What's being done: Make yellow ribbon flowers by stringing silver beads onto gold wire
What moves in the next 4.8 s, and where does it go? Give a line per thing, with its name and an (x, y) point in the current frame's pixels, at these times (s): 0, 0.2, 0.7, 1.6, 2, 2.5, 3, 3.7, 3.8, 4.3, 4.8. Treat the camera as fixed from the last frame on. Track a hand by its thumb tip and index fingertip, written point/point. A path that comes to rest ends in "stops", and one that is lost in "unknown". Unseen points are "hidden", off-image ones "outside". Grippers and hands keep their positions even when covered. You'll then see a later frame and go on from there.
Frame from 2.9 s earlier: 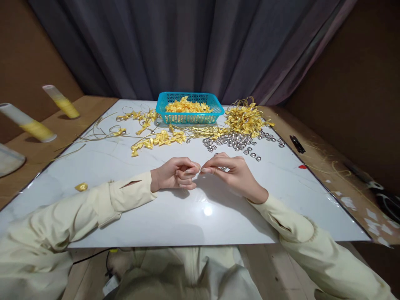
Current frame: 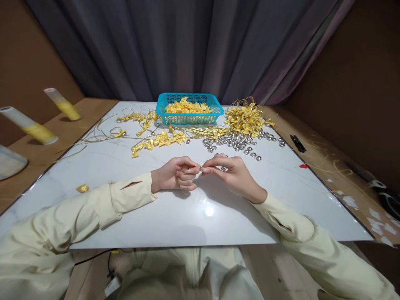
short piece of gold wire: (200, 171) (200, 171) (200, 171) (201, 170) (201, 171) (201, 171) (205, 171) (213, 176) (213, 176) (213, 178) (210, 175)
left hand: (196, 166)/(186, 172) (196, 167)/(185, 172) (196, 167)/(184, 172) (196, 167)/(186, 172) (196, 169)/(185, 173) (196, 165)/(186, 173) (198, 164)/(190, 174) (208, 178)/(208, 186) (207, 179)/(208, 186) (208, 183)/(212, 181) (206, 178)/(209, 180)
right hand: (203, 169)/(202, 174) (203, 169)/(202, 174) (203, 169)/(202, 174) (202, 169)/(203, 174) (200, 173)/(204, 173) (200, 174)/(204, 175) (203, 170)/(206, 174) (214, 177)/(216, 180) (215, 175)/(217, 180) (214, 178)/(217, 183) (210, 178)/(213, 182)

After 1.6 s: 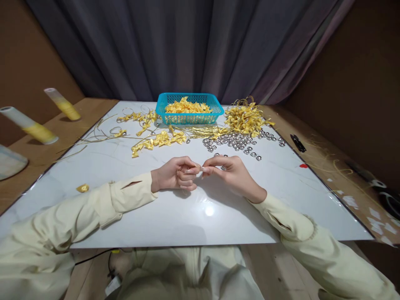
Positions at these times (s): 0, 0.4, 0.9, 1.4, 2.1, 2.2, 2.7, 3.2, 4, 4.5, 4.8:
short piece of gold wire: (201, 170) (201, 171) (201, 171) (205, 171) (213, 176) (213, 176) (213, 178) (210, 175) (209, 173) stops
left hand: (196, 166)/(186, 172) (196, 169)/(185, 173) (196, 165)/(186, 173) (198, 164)/(190, 174) (208, 178)/(208, 186) (207, 179)/(208, 185) (208, 182)/(212, 181) (206, 177)/(209, 180) (205, 176)/(211, 177) (204, 175)/(209, 174) (205, 175)/(209, 173)
right hand: (202, 168)/(203, 174) (200, 173)/(204, 173) (200, 174)/(204, 175) (203, 170)/(206, 174) (214, 177)/(216, 180) (215, 175)/(217, 179) (214, 178)/(217, 182) (210, 177)/(213, 182) (211, 173)/(213, 181) (209, 171)/(212, 176) (209, 172)/(212, 177)

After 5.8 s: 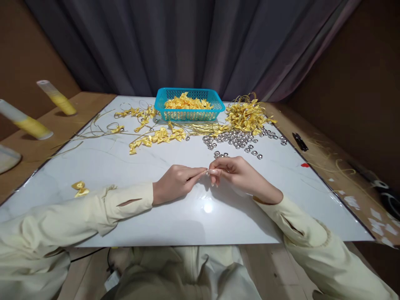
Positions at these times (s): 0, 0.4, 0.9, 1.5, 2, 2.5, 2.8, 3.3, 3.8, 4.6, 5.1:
short piece of gold wire: (208, 172) (208, 172) (208, 172) (208, 172) (208, 172) (208, 172) (213, 170) (218, 169) (217, 161) (206, 167) (208, 167)
left hand: (204, 175)/(208, 173) (204, 175)/(208, 173) (204, 175)/(208, 174) (204, 175)/(208, 175) (204, 175)/(208, 175) (205, 175)/(209, 175) (204, 172)/(211, 169) (211, 173)/(213, 179) (210, 160)/(204, 172) (211, 154)/(207, 144) (212, 168)/(204, 175)
right hand: (207, 171)/(212, 178) (207, 171)/(212, 178) (208, 171)/(212, 179) (207, 172)/(212, 180) (207, 172)/(212, 180) (206, 172)/(212, 180) (212, 168)/(215, 175) (221, 166)/(222, 173) (218, 158)/(218, 161) (211, 167)/(209, 171) (216, 167)/(213, 174)

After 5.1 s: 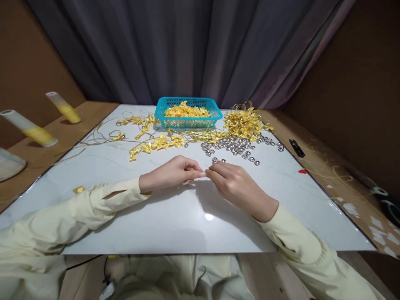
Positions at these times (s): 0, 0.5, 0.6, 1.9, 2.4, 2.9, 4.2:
short piece of gold wire: (205, 173) (205, 175) (206, 177) (203, 182) (203, 182) (203, 183) (203, 187)
left hand: (208, 174)/(201, 181) (203, 179)/(206, 186) (205, 178)/(207, 183) (201, 183)/(200, 188) (200, 184)/(202, 189) stops
right hand: (212, 174)/(210, 180) (218, 178)/(205, 179) (223, 177)/(206, 177) (205, 185)/(204, 188) (205, 186)/(202, 188) (205, 187)/(202, 188) (206, 189)/(202, 191)

